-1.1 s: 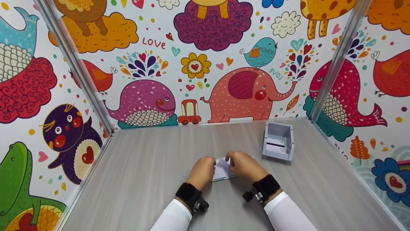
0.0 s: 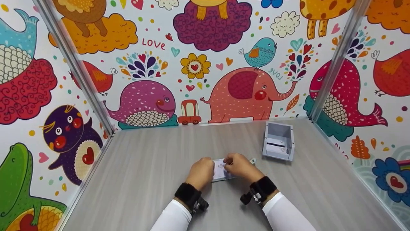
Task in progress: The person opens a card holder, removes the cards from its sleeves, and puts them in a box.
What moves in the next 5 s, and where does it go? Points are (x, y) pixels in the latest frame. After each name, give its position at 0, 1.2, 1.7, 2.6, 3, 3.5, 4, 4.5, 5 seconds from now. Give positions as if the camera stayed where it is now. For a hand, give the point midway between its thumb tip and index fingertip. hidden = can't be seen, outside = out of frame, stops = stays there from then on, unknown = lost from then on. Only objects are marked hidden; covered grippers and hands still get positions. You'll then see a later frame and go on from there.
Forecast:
pale lilac printed card: (220, 169) (221, 167) (223, 166) (254, 141) (273, 136) (273, 145) (272, 147) hidden hidden
right hand: (225, 168) (226, 167) (224, 166) (257, 142) (275, 139) (278, 149) (277, 155) (271, 151) (259, 151)

